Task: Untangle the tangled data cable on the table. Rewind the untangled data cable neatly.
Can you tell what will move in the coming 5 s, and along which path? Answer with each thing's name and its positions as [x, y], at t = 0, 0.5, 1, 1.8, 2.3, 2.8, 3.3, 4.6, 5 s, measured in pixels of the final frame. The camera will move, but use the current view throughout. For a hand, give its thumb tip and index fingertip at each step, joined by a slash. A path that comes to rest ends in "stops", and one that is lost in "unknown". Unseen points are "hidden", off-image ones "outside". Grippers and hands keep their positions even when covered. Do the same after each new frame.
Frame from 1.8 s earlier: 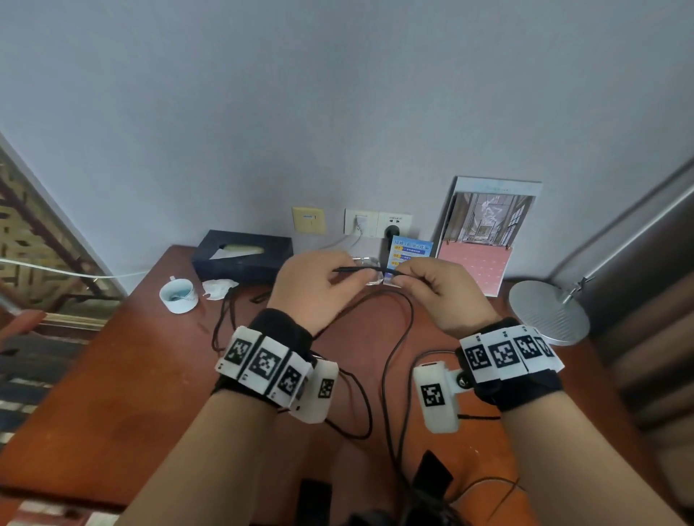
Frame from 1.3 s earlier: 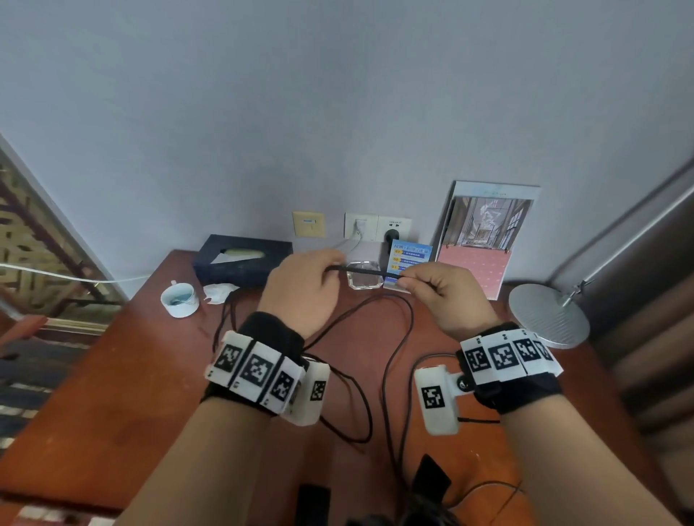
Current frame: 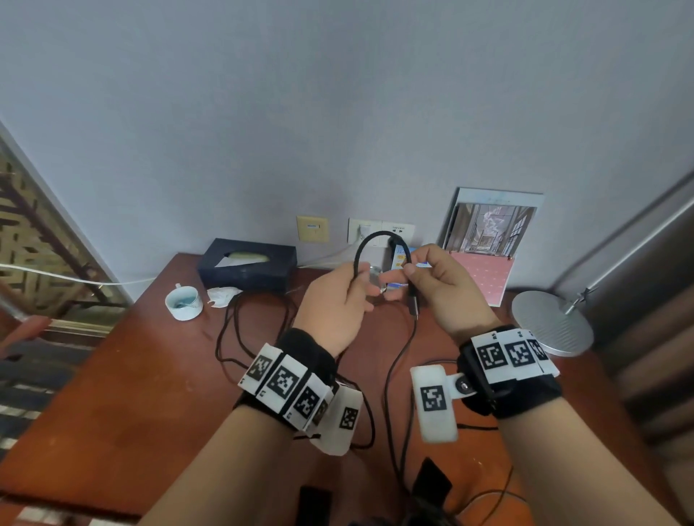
black data cable: [382, 233] [367, 257] [380, 263] [362, 235] [345, 231] [328, 223] [369, 275] [344, 248] [359, 252]
left hand: [360, 272]/[373, 263] [401, 298]/[390, 279] [378, 277]/[384, 252] [378, 233]/[377, 249] [362, 221]/[382, 231] [338, 222]/[351, 227] [411, 290]/[406, 287] [399, 252]/[387, 234] [388, 260]/[409, 258]
right hand: [405, 265]/[408, 269] [396, 263]/[402, 273] [384, 283]/[363, 258] [372, 279]/[366, 296] [369, 277]/[373, 308] [388, 305]/[391, 311] [372, 284]/[403, 267] [367, 285]/[361, 296] [354, 297]/[363, 331]

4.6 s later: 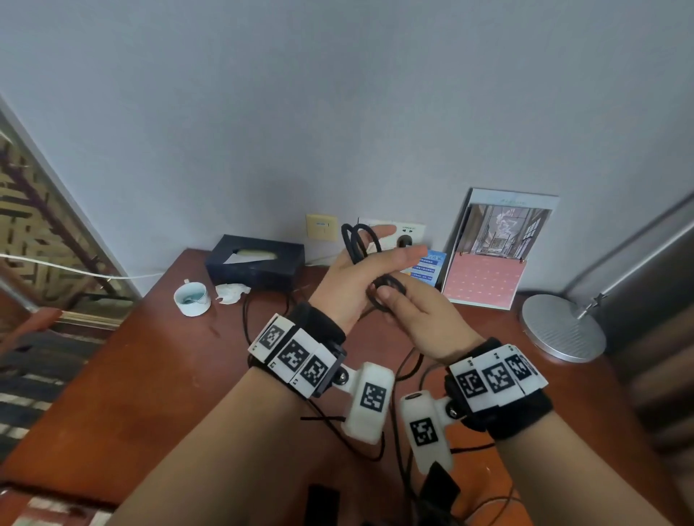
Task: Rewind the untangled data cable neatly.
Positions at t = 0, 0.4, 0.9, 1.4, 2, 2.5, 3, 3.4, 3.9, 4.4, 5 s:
black data cable: [358, 249] [374, 254] [331, 238] [319, 235] [365, 247] [381, 285] [354, 263] [358, 256] [324, 250] [301, 235] [347, 259]
left hand: [415, 255]/[402, 235] [403, 262]/[424, 261] [354, 223]/[366, 213] [348, 216]/[362, 193] [397, 235]/[379, 263] [417, 302]/[426, 297] [392, 266]/[396, 244] [392, 257]/[400, 266] [353, 241]/[369, 254] [329, 224]/[338, 235] [376, 255]/[369, 278]
right hand: [380, 287]/[374, 299] [367, 300]/[376, 334] [390, 303]/[408, 335] [375, 312]/[386, 341] [392, 293]/[376, 294] [388, 272]/[425, 278] [404, 271]/[398, 292] [376, 297]/[369, 298] [366, 330]/[369, 318] [395, 301]/[402, 323] [392, 302]/[381, 304]

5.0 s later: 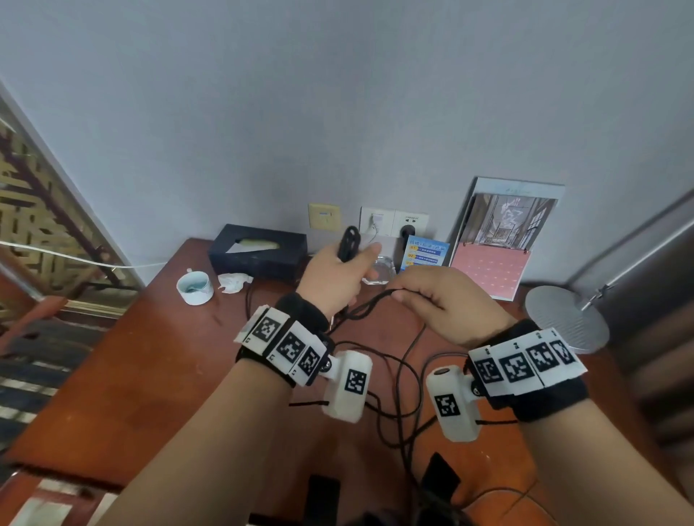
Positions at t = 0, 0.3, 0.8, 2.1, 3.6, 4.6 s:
black data cable: [349, 246] [381, 277] [350, 250] [328, 235] [355, 262] [347, 254]
left hand: [378, 242]/[371, 266] [424, 271]/[431, 302] [379, 239]/[396, 242] [361, 253]/[352, 233] [395, 269]/[392, 261] [374, 240]/[397, 252]
right hand: [394, 289]/[383, 292] [385, 280]/[411, 283] [425, 255]/[415, 266] [385, 303]/[390, 311] [407, 269]/[416, 265] [375, 279]/[372, 293]

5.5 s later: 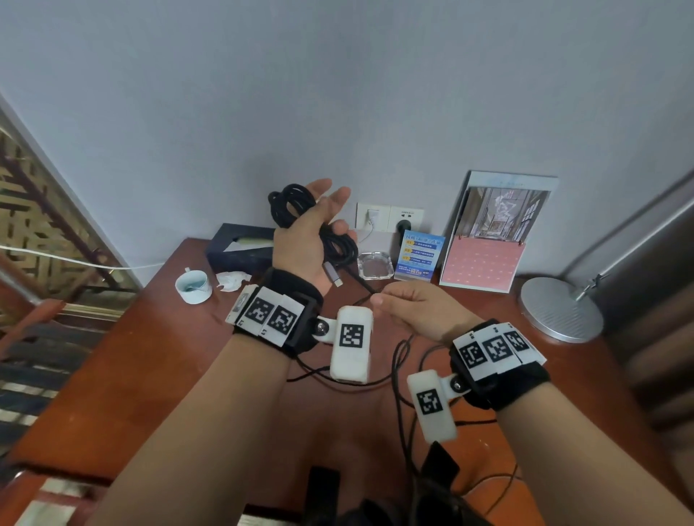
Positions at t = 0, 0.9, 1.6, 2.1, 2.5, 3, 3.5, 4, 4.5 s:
black data cable: [304, 213] [382, 262] [360, 252] [339, 238] [336, 243] [337, 235] [284, 214] [324, 221] [382, 268]
left hand: [329, 197]/[332, 186] [415, 300]/[404, 270] [392, 248]/[399, 241] [365, 219]/[384, 233] [340, 212]/[348, 199] [370, 239]/[369, 219] [322, 224]/[311, 209] [346, 237]/[341, 240] [412, 312]/[407, 288]
right hand: [368, 295]/[378, 320] [390, 258]/[409, 260] [410, 244]/[400, 238] [369, 260]/[355, 250] [357, 296]/[350, 289] [371, 258]/[364, 287] [381, 291]/[393, 299] [388, 296]/[378, 295] [377, 282]/[411, 271]

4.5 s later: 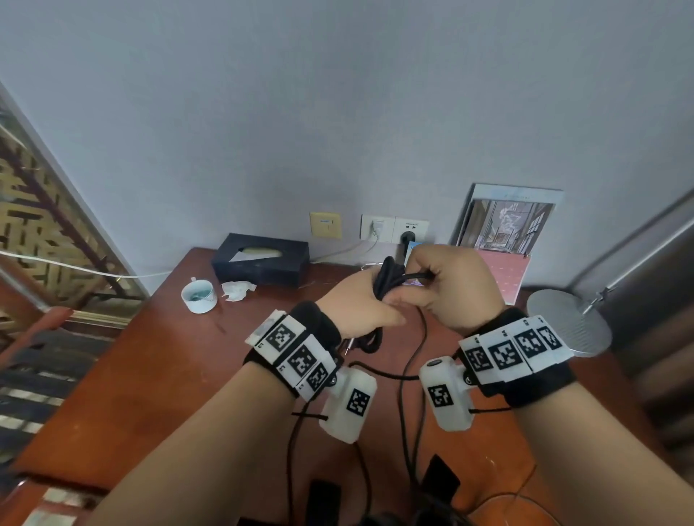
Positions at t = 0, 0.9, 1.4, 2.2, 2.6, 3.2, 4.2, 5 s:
black data cable: [386, 282] [362, 267] [351, 269] [310, 221] [370, 253] [369, 284] [365, 271] [363, 260]
left hand: [416, 327]/[412, 302] [383, 251]/[390, 236] [361, 239]/[368, 238] [333, 206]/[330, 216] [401, 247]/[383, 256] [395, 316]/[392, 289] [395, 270]/[396, 270] [399, 265]/[405, 258]
right hand: [382, 296]/[415, 285] [402, 276]/[381, 261] [391, 269]/[374, 273] [386, 310]/[384, 319] [366, 315]/[384, 305] [397, 286]/[407, 273] [395, 272]/[390, 282] [357, 304]/[352, 292]

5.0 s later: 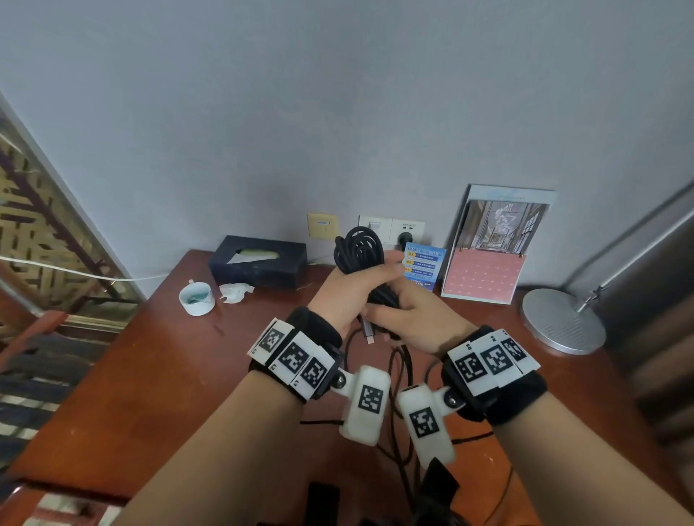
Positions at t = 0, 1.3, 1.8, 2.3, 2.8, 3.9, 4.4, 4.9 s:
black data cable: [363, 260] [358, 257] [378, 284] [372, 289] [341, 277] [357, 276] [328, 257] [353, 269]
left hand: [398, 265]/[404, 258] [392, 247]/[378, 269] [399, 313]/[398, 296] [397, 301]/[404, 304] [354, 251]/[354, 256] [363, 238]/[377, 260] [315, 221]/[330, 231] [350, 229]/[358, 247]
right hand: [358, 303]/[353, 292] [386, 311]/[382, 310] [395, 283]/[414, 274] [396, 276]/[401, 287] [407, 321]/[422, 323] [423, 259]/[434, 296] [428, 283]/[410, 308] [419, 263]/[421, 230]

